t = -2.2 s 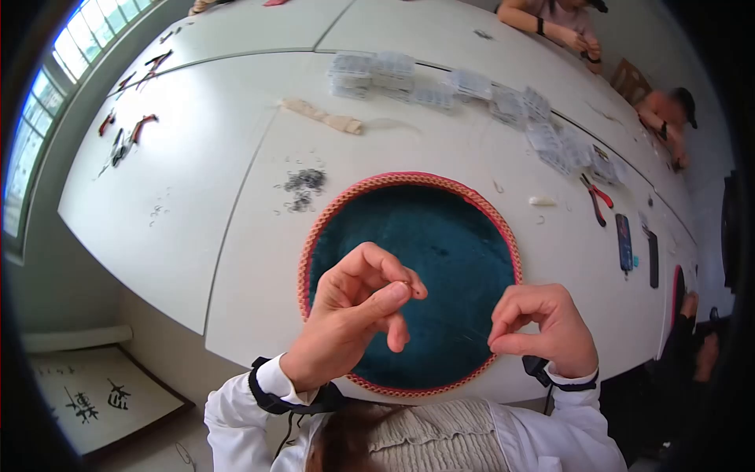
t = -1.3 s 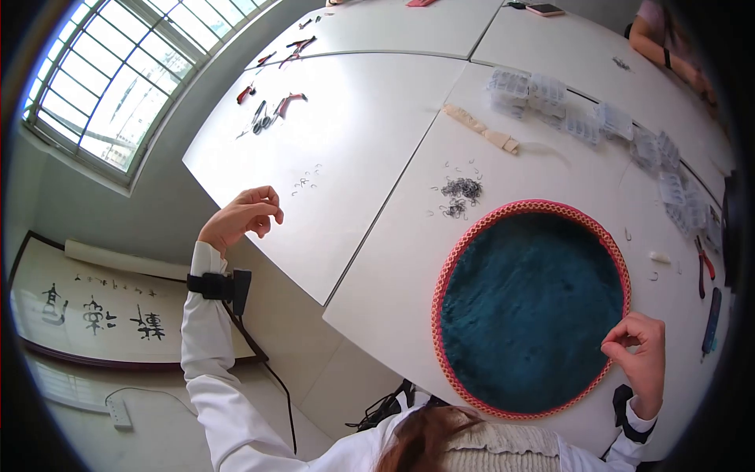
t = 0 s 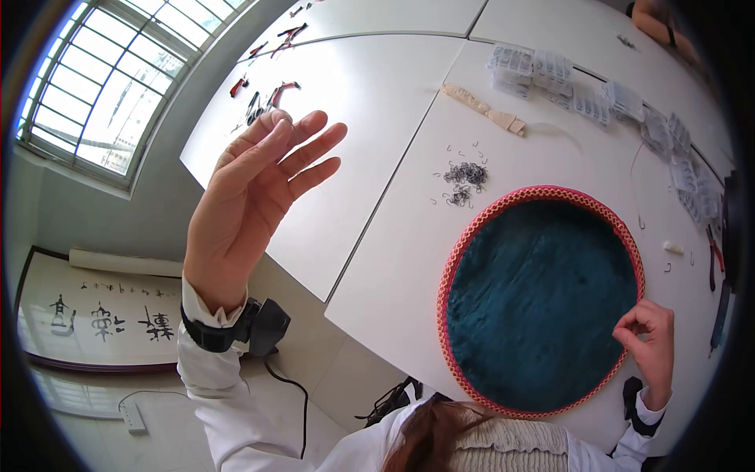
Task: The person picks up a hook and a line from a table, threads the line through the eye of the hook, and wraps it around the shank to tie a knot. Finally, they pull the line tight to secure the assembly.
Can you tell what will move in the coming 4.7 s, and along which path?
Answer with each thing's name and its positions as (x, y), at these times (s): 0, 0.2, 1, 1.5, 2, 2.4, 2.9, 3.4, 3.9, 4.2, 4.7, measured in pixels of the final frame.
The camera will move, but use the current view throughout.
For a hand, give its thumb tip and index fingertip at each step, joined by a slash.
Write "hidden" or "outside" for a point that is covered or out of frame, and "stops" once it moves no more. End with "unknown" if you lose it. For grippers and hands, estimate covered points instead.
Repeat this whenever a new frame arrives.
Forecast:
small fishhook with tied line: (287, 118) (294, 141) (294, 182) hidden hidden hidden hidden hidden hidden hidden hidden
bunch of fishhooks with lines: (305, 168) (305, 168) (305, 168) (305, 168) (315, 164) (323, 160) (298, 175) (311, 179) (322, 184) (316, 179) (317, 180)
left hand: (277, 123)/(290, 120) (291, 142)/(291, 140) (290, 181)/(288, 180) (326, 232)/(324, 181) (339, 198)/(340, 165) (338, 189)/(334, 188) (335, 185)/(333, 184) (319, 166)/(317, 171) (322, 172)/(320, 177) (320, 171)/(319, 176) (317, 171)/(318, 168)

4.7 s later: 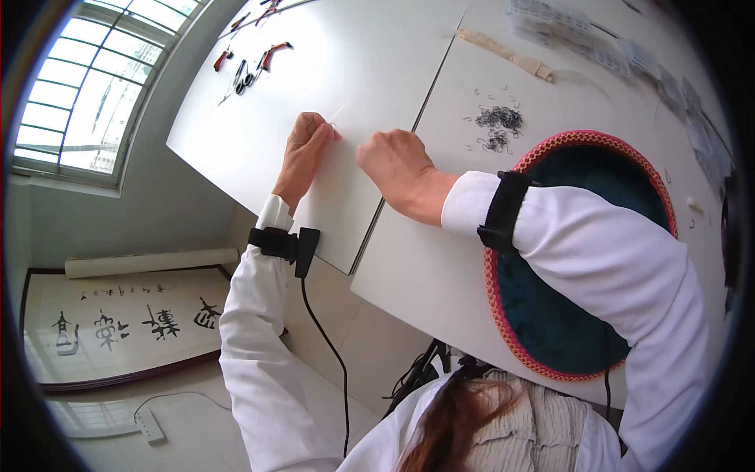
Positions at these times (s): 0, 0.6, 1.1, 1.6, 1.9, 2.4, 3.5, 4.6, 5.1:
bunch of fishhooks with lines: (334, 126) (352, 126) (344, 135) (338, 134) (333, 125) (344, 133) (342, 130) (334, 130) (330, 145)
left hand: (326, 123)/(327, 121) (344, 135)/(350, 126) (342, 140)/(348, 148) (327, 122)/(339, 128) (326, 115)/(336, 122) (331, 123)/(343, 131) (328, 121)/(340, 131) (327, 124)/(337, 133) (316, 134)/(326, 145)
right hand: (394, 166)/(387, 168) (376, 124)/(385, 122) (392, 118)/(401, 112) (398, 156)/(393, 162) (383, 142)/(388, 140) (395, 165)/(385, 161) (394, 164)/(382, 152) (385, 148)/(381, 146) (390, 161)/(382, 168)

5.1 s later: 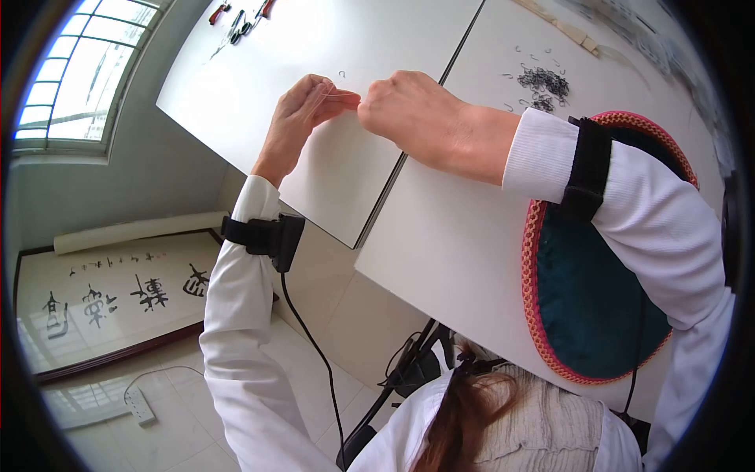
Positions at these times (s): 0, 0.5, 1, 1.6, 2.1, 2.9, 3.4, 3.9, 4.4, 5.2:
bunch of fishhooks with lines: (340, 91) (343, 107) (331, 100) (325, 114) (314, 134) (281, 139) (291, 151) (283, 141) (292, 145) (328, 142)
left hand: (323, 78)/(334, 93) (333, 55)/(351, 63) (347, 113)/(350, 123) (322, 138)/(326, 152) (299, 169)/(306, 179) (281, 188)/(293, 195) (291, 180)/(300, 193) (281, 166)/(293, 183) (291, 136)/(306, 155) (354, 61)/(358, 82)
right hand: (415, 115)/(405, 123) (373, 82)/(376, 79) (421, 113)/(405, 114) (403, 108)/(407, 102) (367, 290)/(364, 226) (382, 276)/(356, 243) (361, 184)/(364, 177) (334, 231)/(330, 233) (308, 123)/(315, 114) unknown

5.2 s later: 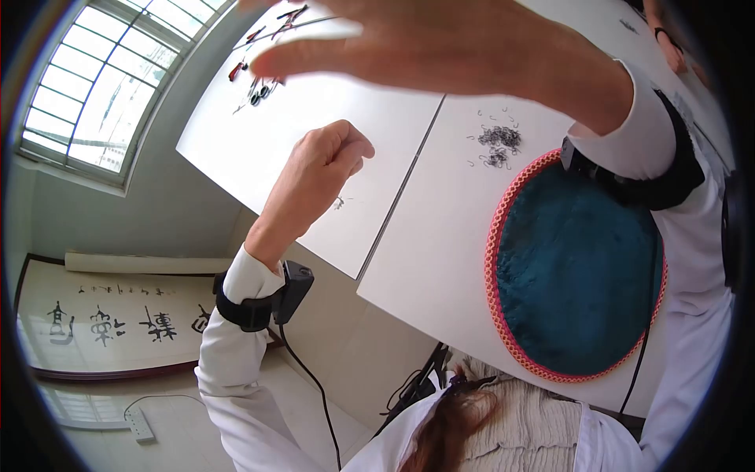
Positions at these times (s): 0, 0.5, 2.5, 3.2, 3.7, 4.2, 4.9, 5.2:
bunch of fishhooks with lines: (341, 201) (447, 186) hidden hidden hidden hidden hidden hidden
round teal tray with red rim: (576, 262) (576, 262) (576, 262) (573, 273) (589, 285) stops
left hand: (356, 149)/(359, 162) (465, 106)/(446, 113) unknown
right hand: (278, 52)/(272, 7) (472, 154)/(495, 160) unknown

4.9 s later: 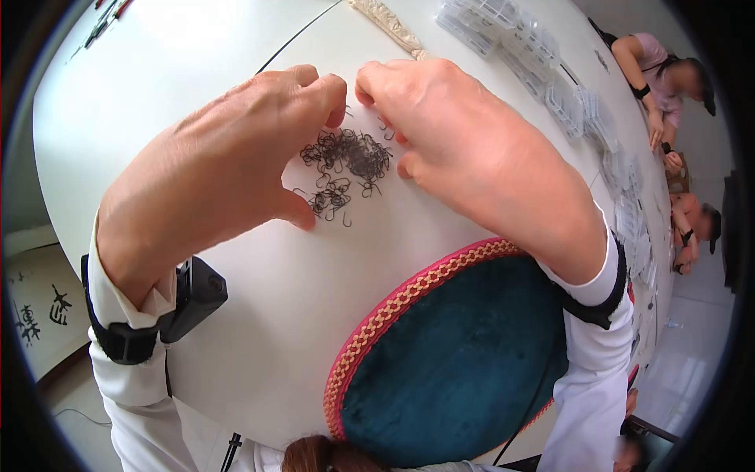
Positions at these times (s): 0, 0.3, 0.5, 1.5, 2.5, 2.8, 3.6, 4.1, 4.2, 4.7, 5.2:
pile of loose dark fishhooks: (344, 165) (350, 170) (348, 174) (353, 176) (344, 183) (344, 181) (337, 180) (341, 180) (344, 179) (350, 180) (370, 186)
left hand: (303, 200)/(327, 125) (314, 167)/(317, 145) (318, 148)/(321, 143) (340, 189)/(363, 158) (346, 141)/(341, 145) (339, 138)/(336, 139) (286, 113)/(285, 117) (314, 132)/(314, 127) (318, 140)/(323, 135) (320, 148)/(326, 143) (333, 143)/(350, 132)
right hand: (404, 148)/(381, 110) (391, 152)/(377, 132) (397, 125)/(387, 101) unknown

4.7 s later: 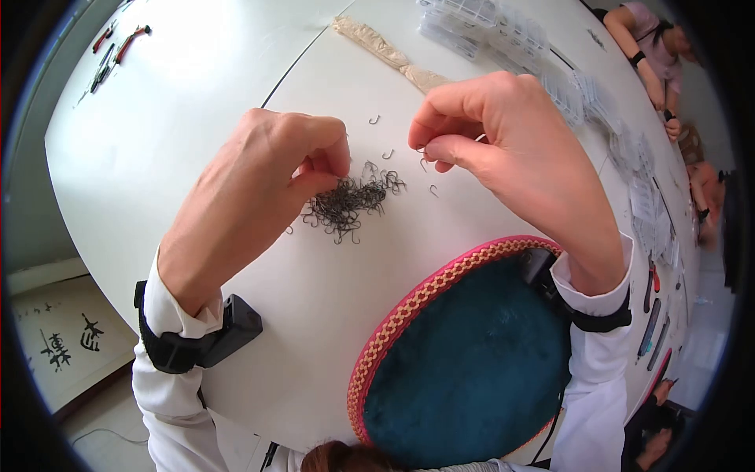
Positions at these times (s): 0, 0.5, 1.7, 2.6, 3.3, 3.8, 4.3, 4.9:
pile of loose dark fishhooks: (348, 201) (367, 204) stops
small dark fishhook: (422, 152) (422, 161) (401, 166) (574, 437) (627, 441) (622, 423) (610, 405) (610, 403)
left hand: (319, 173)/(323, 168) (331, 168)/(345, 156) (376, 167)/(383, 148) (548, 433)/(573, 440) (604, 441)/(618, 433) (617, 425)/(621, 419) (616, 406)/(599, 406) (614, 405)/(600, 403)
right hand: (449, 140)/(440, 139) (443, 156)/(425, 158) (436, 166)/(406, 111) (601, 452)/(608, 356) (636, 443)/(612, 442) (631, 423)/(608, 436) (613, 412)/(606, 405) (608, 410)/(611, 407)

